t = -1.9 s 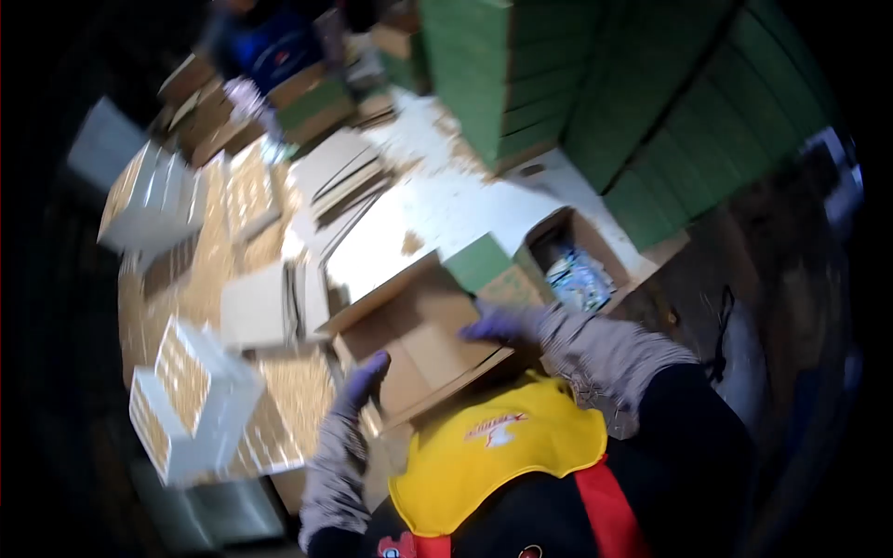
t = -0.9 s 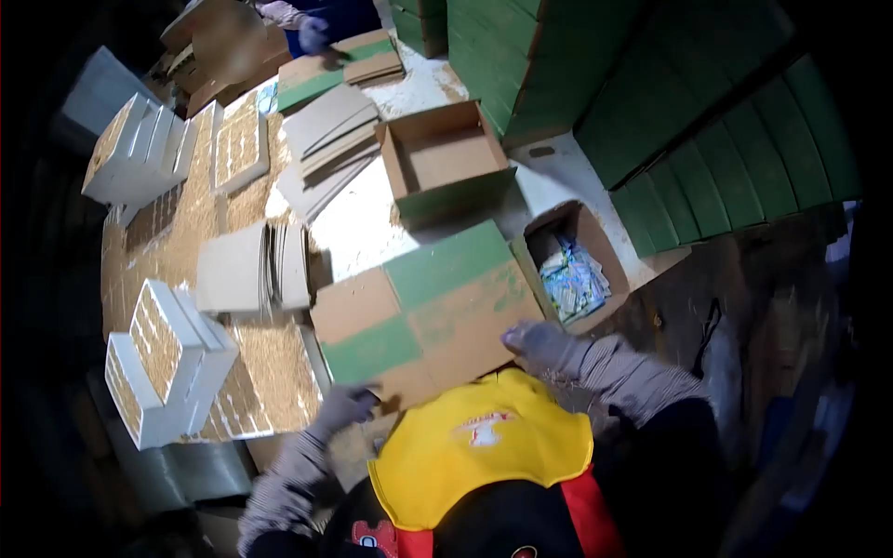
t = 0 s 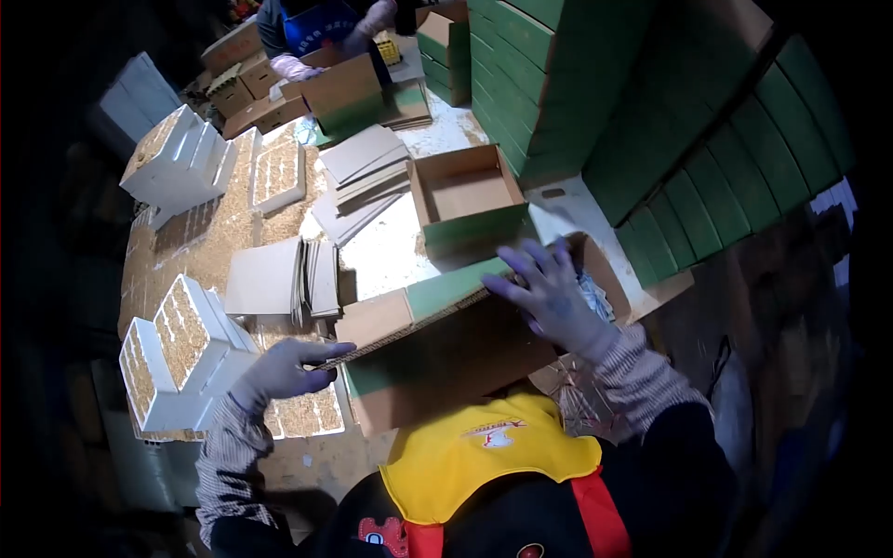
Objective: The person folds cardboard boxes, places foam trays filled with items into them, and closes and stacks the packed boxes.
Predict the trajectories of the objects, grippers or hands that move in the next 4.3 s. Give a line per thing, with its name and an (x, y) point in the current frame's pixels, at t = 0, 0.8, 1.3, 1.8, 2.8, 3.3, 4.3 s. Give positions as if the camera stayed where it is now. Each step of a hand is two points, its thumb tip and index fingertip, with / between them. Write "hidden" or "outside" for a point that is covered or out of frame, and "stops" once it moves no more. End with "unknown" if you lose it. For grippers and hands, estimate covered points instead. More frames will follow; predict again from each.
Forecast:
green and brown cardboard box: (426, 310) (418, 334) (416, 338) (409, 335) (448, 318) (426, 333) (426, 333)
filled white foam tray: (188, 328) (188, 328) (188, 328) (184, 329) (431, 324) (422, 341) hidden
cardboard liner sheet: (262, 278) (262, 278) (262, 278) (262, 278) (262, 278) (260, 277) (395, 314)
left hand: (334, 377)/(351, 342) (387, 410)/(383, 368) (326, 291)/(353, 283) (191, 352)/(215, 349) (377, 338)/(369, 340) (260, 298)/(265, 300) (391, 370)/(417, 353)
right hand: (514, 307)/(489, 278) (474, 333)/(467, 309) (489, 294)/(476, 274) (486, 278)/(477, 247) (483, 249)/(474, 239) (554, 265)/(567, 259) (493, 283)/(486, 254)

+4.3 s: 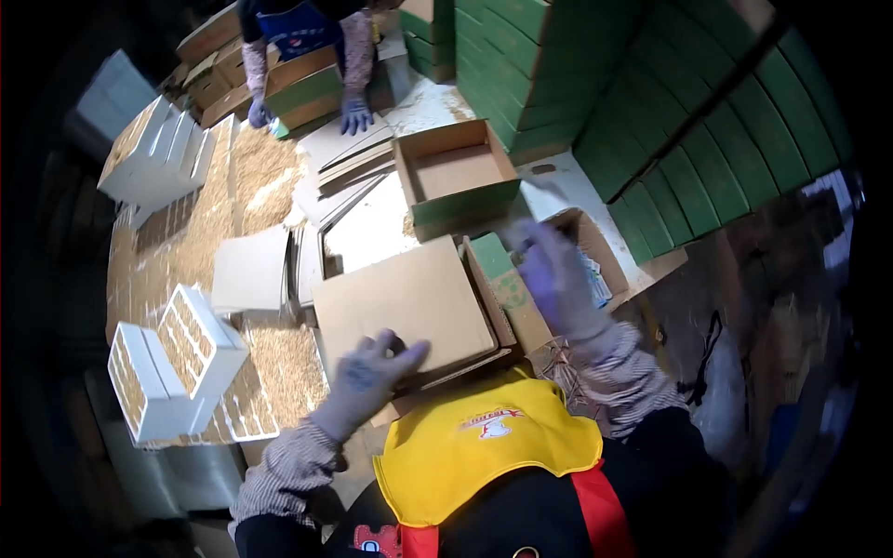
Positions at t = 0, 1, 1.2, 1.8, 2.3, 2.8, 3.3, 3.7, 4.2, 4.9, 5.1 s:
green and brown cardboard box: (440, 342) (350, 177) (420, 163) (455, 155) stops
green and brown cardboard box: hidden (433, 332) (433, 332) (433, 332) (407, 306) (421, 319) (430, 325) (424, 322) (406, 322) (416, 319) (409, 315)
filled white foam tray: (195, 338) (195, 338) (195, 338) (195, 338) (195, 338) (195, 338) (195, 338) (195, 338) (214, 363) (411, 323) (409, 332)
cardboard liner sheet: (402, 310) (346, 183) (427, 168) (461, 160) stops
left hand: (399, 365)/(425, 347) (305, 215)/(324, 213) (368, 181)/(373, 188) (402, 414)/(401, 367) (311, 323)/(323, 307) (417, 413)/(411, 380) (371, 344)/(374, 325) (318, 309)/(318, 304) (215, 409)/(225, 392) (368, 346)/(339, 335) (288, 311)/(298, 318)
right hand: (498, 274)/(490, 244) (519, 185)/(516, 160) (513, 200)/(498, 188) (519, 334)/(491, 317) (509, 263)/(477, 256) (455, 333)/(448, 320) (513, 368)/(489, 316) (460, 284)/(451, 244) (433, 257)/(438, 223) (459, 239)/(448, 230) (449, 245)/(439, 237)

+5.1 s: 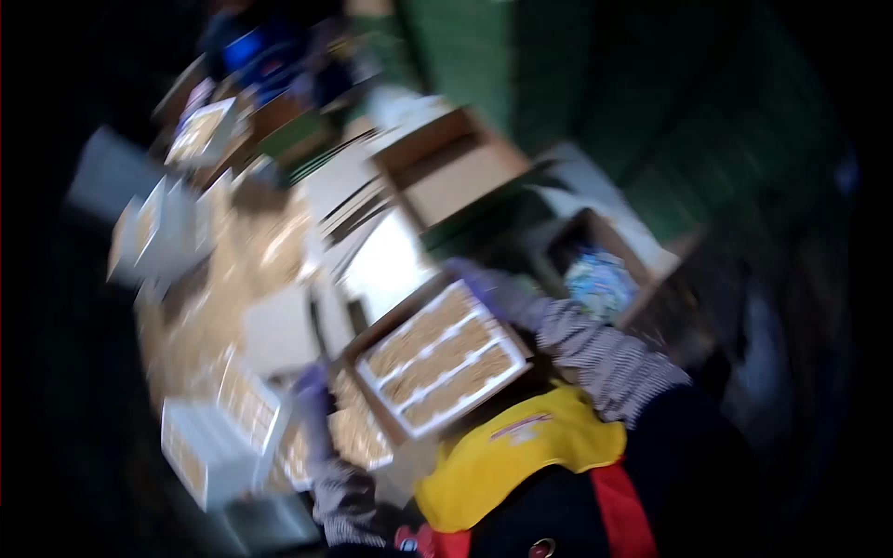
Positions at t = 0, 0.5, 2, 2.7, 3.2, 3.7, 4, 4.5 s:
green and brown cardboard box: (435, 356) (438, 363) (438, 363) (375, 172) (441, 150) stops
green and brown cardboard box: hidden hidden hidden (490, 342) (490, 342) (434, 360) (430, 374) (445, 382)
cardboard liner sheet: (279, 329) (272, 338) (448, 361) (373, 177) (446, 152) stops
left hand: (319, 374)/(330, 378) (282, 376)/(275, 364) (388, 399)/(394, 394) (330, 213)/(351, 211) (441, 431)/(429, 382) (356, 405)/(366, 377) (376, 404)/(344, 377) (413, 392)/(386, 361)
right hand: (460, 283)/(449, 272) (598, 297)/(609, 287) (505, 336)/(499, 301) (518, 199)/(506, 180) (559, 357)/(531, 330) (518, 312)/(481, 309) (522, 377)/(538, 370) (495, 364)/(475, 308)

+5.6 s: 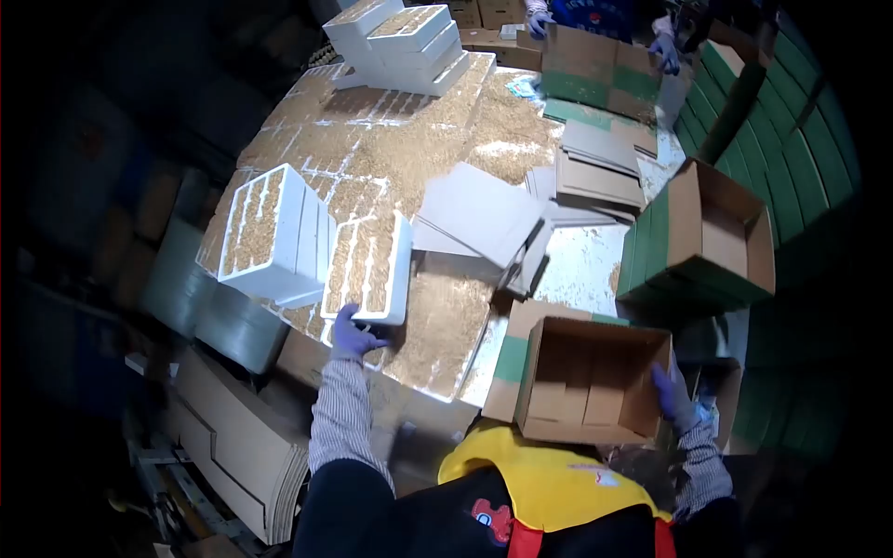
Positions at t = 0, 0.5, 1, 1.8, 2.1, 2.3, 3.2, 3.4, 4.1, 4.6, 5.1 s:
green and brown cardboard box: (593, 379) (622, 385) (629, 385) (633, 393) (633, 393) (633, 393) (606, 252) (720, 169) (726, 197) (741, 220) (742, 219)
filled white foam tray: (366, 268) (467, 341) (575, 383) (557, 364) (557, 364) hidden hidden hidden hidden hidden hidden
cardboard liner sheet: (481, 212) (481, 212) (481, 212) (540, 221) (592, 236) (612, 362) (642, 253) (758, 191) (767, 195) (779, 245) (767, 241)
cardboard liner sheet: hidden hidden hidden hidden hidden (519, 243) (519, 243) (519, 243) (519, 243) (519, 243) (555, 355)
small blue and white packet: hidden hidden hidden (700, 396) (619, 368) hidden hidden hidden hidden hidden hidden
left hand: (355, 306)/(373, 301) (367, 369)/(383, 363) (555, 355)/(544, 333) (499, 237)/(501, 235) (541, 249)/(550, 222) (578, 404)/(604, 399) (519, 266)/(542, 266) (674, 157)/(666, 167) (685, 182)/(681, 195) (682, 197)/(679, 210) (504, 408)/(535, 393)
right hand: (654, 371)/(666, 338) (665, 343)/(666, 324) (665, 347)/(652, 333) (716, 396)/(710, 398) (633, 386)/(642, 359) (709, 384)/(710, 365) (748, 301)/(749, 285) (759, 294)/(749, 268) (732, 293)/(736, 270) (733, 305)/(740, 290) (616, 438)/(619, 408)

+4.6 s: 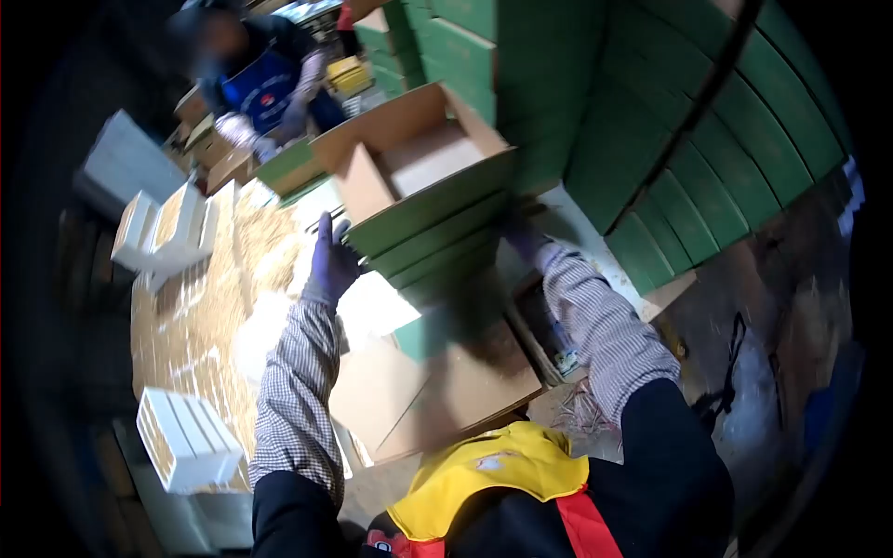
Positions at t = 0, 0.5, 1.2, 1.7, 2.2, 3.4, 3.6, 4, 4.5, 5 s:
green and brown cardboard box: (474, 377) (474, 377) (381, 383) (385, 378) (425, 395) (444, 385) (429, 394) (409, 395) (442, 420) (423, 411)
filled white foam tray: (309, 440) (309, 440) (309, 440) (309, 440) (309, 440) (321, 432) (309, 412) (276, 441) (409, 379) (427, 402)
cardboard liner sheet: (377, 391) (380, 395) (285, 346) (284, 335) (284, 335) (284, 335) (284, 335) (284, 335) (284, 335) (284, 322)
left hand: (333, 220)/(359, 219) (378, 458)/(388, 432) (286, 393)/(280, 370) (310, 387)/(309, 377) (404, 501)/(394, 451) (317, 463)/(322, 454) (304, 455)/(300, 458) (257, 493)/(262, 473) (353, 424)/(339, 388) (312, 362)/(292, 343)
right hand: (493, 227)/(495, 206) (505, 406)/(477, 387) (479, 382)/(438, 383) (467, 384)/(455, 386) (473, 383)/(463, 363) (473, 320)/(483, 327) (458, 335)/(469, 334) (436, 327)/(440, 315) (442, 305)/(449, 298) (445, 334)/(453, 326)

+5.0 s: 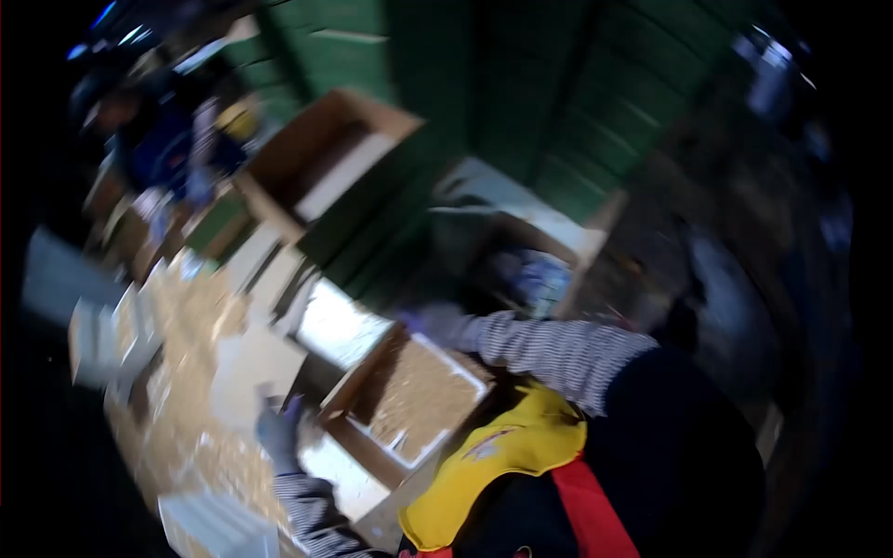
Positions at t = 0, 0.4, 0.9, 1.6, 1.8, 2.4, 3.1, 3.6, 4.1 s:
green and brown cardboard box: (405, 405) (405, 405) (405, 405) (405, 405) (441, 398) (184, 269) (342, 127) stops
green and brown cardboard box: hidden hidden hidden hidden hidden (437, 382) (437, 382) (389, 364) (432, 374)
cardboard liner sheet: (258, 377) (269, 343) (295, 397) (448, 412) (448, 398) hidden hidden hidden hidden
left hand: (302, 402)/(275, 392) (268, 401)/(259, 389) (312, 436)/(307, 437) (385, 445)/(371, 435) (414, 419)/(409, 417) (166, 345)/(199, 310) (450, 461)/(417, 430) (344, 430)/(331, 403) (454, 472)/(431, 441)
right hand: (415, 323)/(419, 314) (512, 244)/(518, 233) (465, 394)/(447, 380) (459, 325)/(437, 309) (475, 368)/(466, 348) (461, 136)/(421, 115) (515, 355)/(495, 348) (473, 321)/(448, 330) (477, 362)/(457, 348)

